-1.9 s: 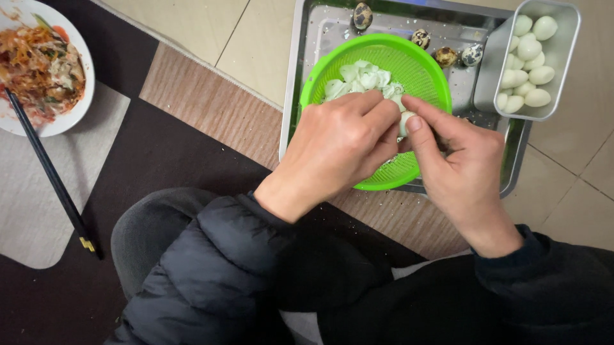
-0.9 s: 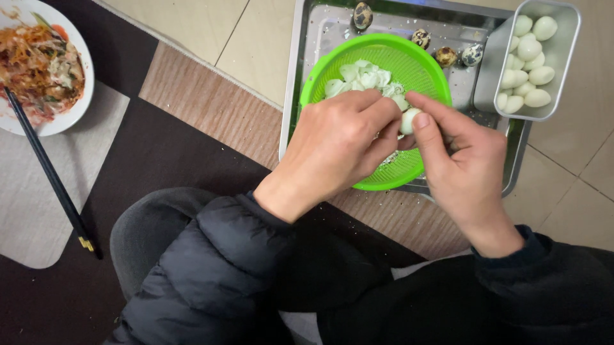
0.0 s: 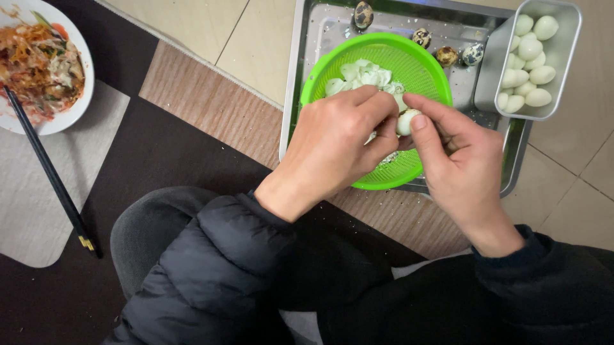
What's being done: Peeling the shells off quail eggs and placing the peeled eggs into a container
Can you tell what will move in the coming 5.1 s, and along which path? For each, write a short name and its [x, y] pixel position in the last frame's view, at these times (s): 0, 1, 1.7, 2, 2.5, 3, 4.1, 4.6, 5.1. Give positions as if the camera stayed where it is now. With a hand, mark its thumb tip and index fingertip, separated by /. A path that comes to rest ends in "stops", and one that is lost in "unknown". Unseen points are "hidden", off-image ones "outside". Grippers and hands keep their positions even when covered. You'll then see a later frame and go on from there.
left hand: [388, 121]/[382, 122] [392, 123]/[385, 126] [392, 126]/[390, 124] [388, 123]/[389, 115] [391, 126]/[388, 122] [393, 129]/[392, 124] [394, 133]/[395, 128] [390, 129]/[394, 118] [389, 133]/[390, 127]
right hand: [415, 125]/[410, 101] [416, 124]/[410, 100] [418, 124]/[410, 100] [412, 128]/[405, 105] [417, 125]/[408, 103] [423, 124]/[411, 104] [430, 120]/[408, 101] [423, 125]/[404, 102] [423, 124]/[403, 100]

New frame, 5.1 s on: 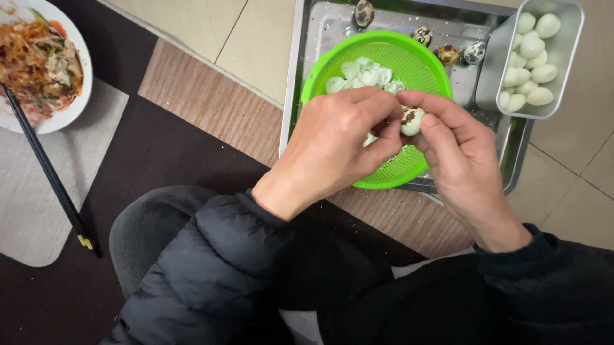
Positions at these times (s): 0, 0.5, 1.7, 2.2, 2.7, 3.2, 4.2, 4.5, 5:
left hand: [389, 131]/[391, 125] [394, 128]/[394, 122] [391, 125]/[389, 121] [391, 126]/[390, 124] [393, 124]/[394, 117] [391, 125]/[392, 121] [388, 126]/[381, 125] [397, 119]/[384, 124] [394, 123]/[386, 122]
right hand: [424, 123]/[404, 99] [428, 118]/[406, 96] [419, 123]/[409, 103] [417, 129]/[411, 107] [420, 128]/[413, 106] [421, 125]/[415, 103] [415, 134]/[410, 100] [425, 121]/[420, 91] [417, 130]/[414, 95]

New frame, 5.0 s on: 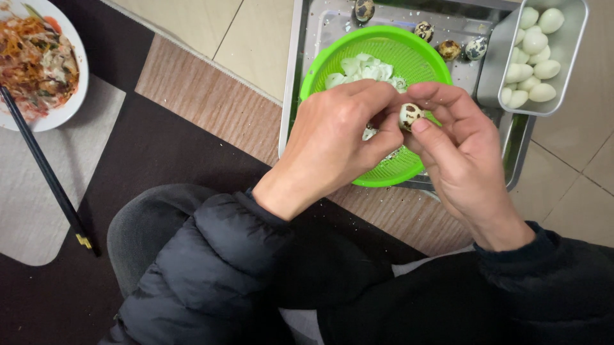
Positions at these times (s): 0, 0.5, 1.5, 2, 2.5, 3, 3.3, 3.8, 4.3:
partly peeled quail egg: [411, 117] [412, 113] [413, 111] [412, 113] [411, 115] [415, 115] [416, 114] [411, 107] [418, 106]
left hand: [393, 122]/[386, 121] [388, 120]/[388, 116] [390, 122]/[389, 120] [390, 122]/[386, 120] [388, 122]/[384, 121] [390, 120]/[394, 109] [391, 121]/[391, 119] [386, 101]/[375, 111] [397, 110]/[403, 102]
right hand: [416, 129]/[414, 94] [411, 130]/[413, 97] [418, 126]/[424, 83] [416, 127]/[418, 86] [411, 132]/[413, 89] [429, 122]/[434, 80] [422, 128]/[434, 79] [423, 118]/[414, 87] [433, 109]/[422, 90]

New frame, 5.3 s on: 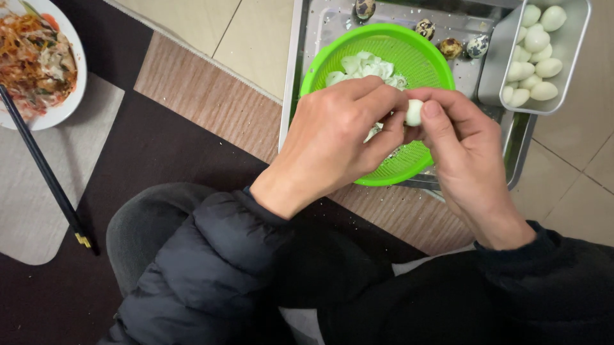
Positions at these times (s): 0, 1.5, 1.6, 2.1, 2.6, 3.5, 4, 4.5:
left hand: [395, 116]/[398, 107] [390, 116]/[386, 113] [390, 118]/[386, 112] [394, 120]/[383, 114] [399, 114]/[388, 113] [399, 120]/[396, 112] [392, 117]/[393, 110] [388, 118]/[388, 114]
right hand: [427, 109]/[410, 99] [406, 132]/[419, 99] [405, 132]/[421, 99] [405, 133]/[417, 101] [411, 131]/[423, 101] [417, 133]/[427, 96] [412, 132]/[420, 98] [407, 136]/[413, 103]

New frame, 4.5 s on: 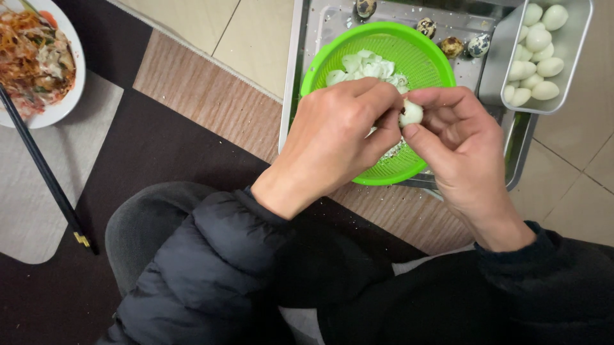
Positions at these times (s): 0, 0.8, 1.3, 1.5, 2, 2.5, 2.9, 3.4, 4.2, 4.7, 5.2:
left hand: [389, 116]/[389, 112] [393, 120]/[391, 111] [386, 118]/[389, 108] [392, 117]/[391, 112] [391, 118]/[387, 117] [386, 120]/[384, 116] [397, 112]/[390, 110] [394, 119]/[396, 108] [390, 119]/[393, 109] [393, 121]/[395, 108] [397, 123]/[404, 107]
right hand: [408, 134]/[413, 101] [415, 132]/[427, 98] [408, 137]/[418, 105] [416, 136]/[421, 100] [414, 137]/[414, 101] [413, 140]/[412, 105] [425, 123]/[412, 94] [421, 122]/[409, 100] [421, 119]/[402, 101] stops

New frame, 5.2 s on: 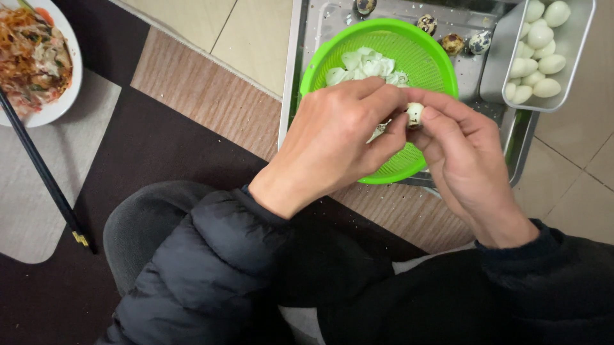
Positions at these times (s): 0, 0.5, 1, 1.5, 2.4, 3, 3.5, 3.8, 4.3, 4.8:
left hand: [398, 120]/[406, 104] [398, 120]/[404, 105] [393, 120]/[392, 111] [392, 110]/[388, 104] [392, 117]/[390, 112] [393, 112]/[387, 109] [394, 117]/[393, 106] [393, 113]/[388, 109] [393, 116]/[398, 105] [392, 107]/[385, 106]

